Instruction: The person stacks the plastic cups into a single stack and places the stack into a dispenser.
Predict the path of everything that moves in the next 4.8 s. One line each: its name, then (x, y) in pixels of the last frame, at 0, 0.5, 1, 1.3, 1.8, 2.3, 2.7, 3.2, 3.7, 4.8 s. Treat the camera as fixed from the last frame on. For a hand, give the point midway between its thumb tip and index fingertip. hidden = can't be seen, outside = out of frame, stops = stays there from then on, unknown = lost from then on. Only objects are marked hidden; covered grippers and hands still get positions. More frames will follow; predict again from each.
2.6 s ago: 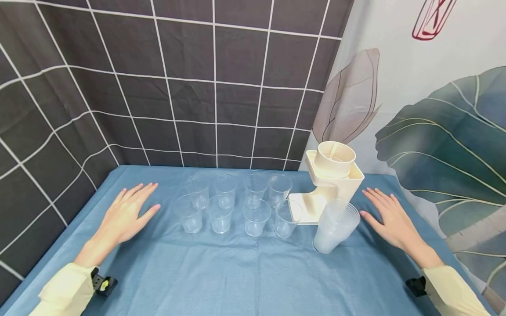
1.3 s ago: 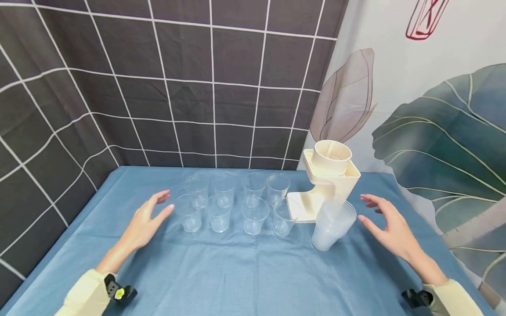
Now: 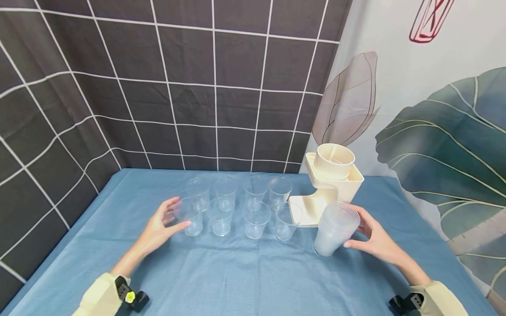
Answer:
clear plastic cup: (191, 217) (191, 217) (191, 217) (191, 217) (190, 217) (189, 213) (192, 211) (196, 209) (202, 209) (216, 210)
left hand: (185, 211) (189, 212) (191, 213) (191, 214) (191, 213) (190, 208) (193, 206) (199, 204) (206, 203) (218, 203)

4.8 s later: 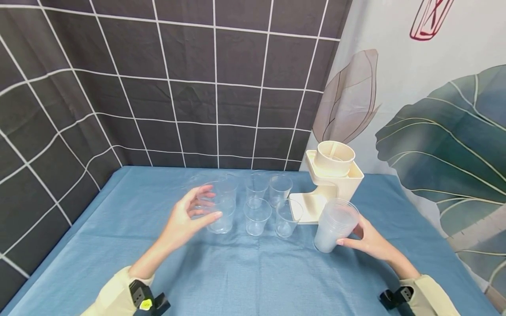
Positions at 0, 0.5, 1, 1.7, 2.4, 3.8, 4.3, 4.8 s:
clear plastic cup: (217, 206) (231, 207) (245, 205) (260, 202) (279, 201) (301, 194) (311, 191) (320, 190)
left hand: (219, 200) (234, 199) (243, 199) (259, 196) (279, 197) (302, 190) (311, 186) (322, 183)

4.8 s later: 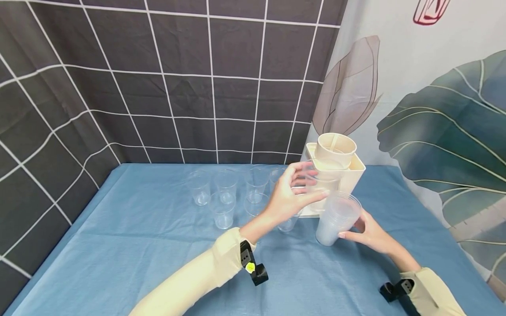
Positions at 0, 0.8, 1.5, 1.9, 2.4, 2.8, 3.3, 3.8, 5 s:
clear plastic cup: (321, 184) (337, 183) (348, 187) (349, 189) (348, 194) (347, 197) (346, 201) (345, 204) (344, 212)
left hand: (322, 178) (336, 175) (347, 180) (348, 183) (348, 188) (348, 190) (349, 195) (348, 197) (347, 201)

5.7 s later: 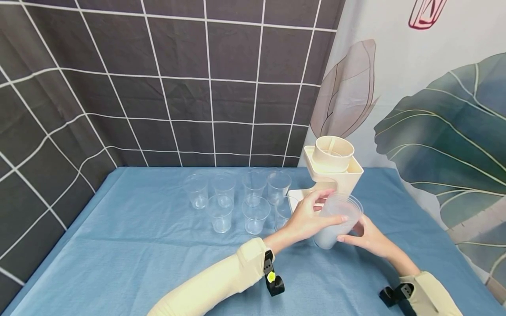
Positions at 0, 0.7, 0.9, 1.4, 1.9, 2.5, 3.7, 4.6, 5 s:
left hand: (344, 203) (343, 206) (342, 206) (342, 206) (336, 203) (320, 198) (286, 201) (251, 195) (243, 191)

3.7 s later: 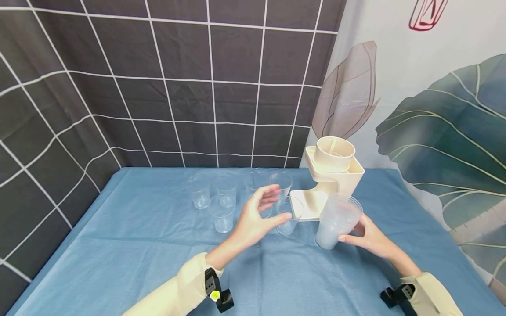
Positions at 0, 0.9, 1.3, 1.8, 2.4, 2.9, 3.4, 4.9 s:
left hand: (288, 201) (252, 195) (245, 191) (227, 184) (209, 182) (197, 183) (190, 184) (197, 188)

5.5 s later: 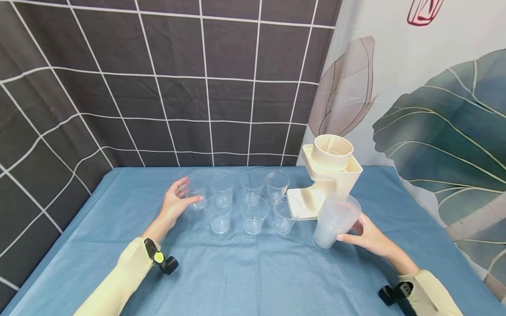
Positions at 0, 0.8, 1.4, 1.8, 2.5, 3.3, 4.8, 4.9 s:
clear plastic cup: (195, 192) (195, 192) (192, 193) (189, 194) (189, 190) (194, 182) (220, 181) (222, 180)
left hand: (195, 188) (196, 190) (193, 190) (189, 191) (189, 186) (195, 178) (221, 175) (224, 176)

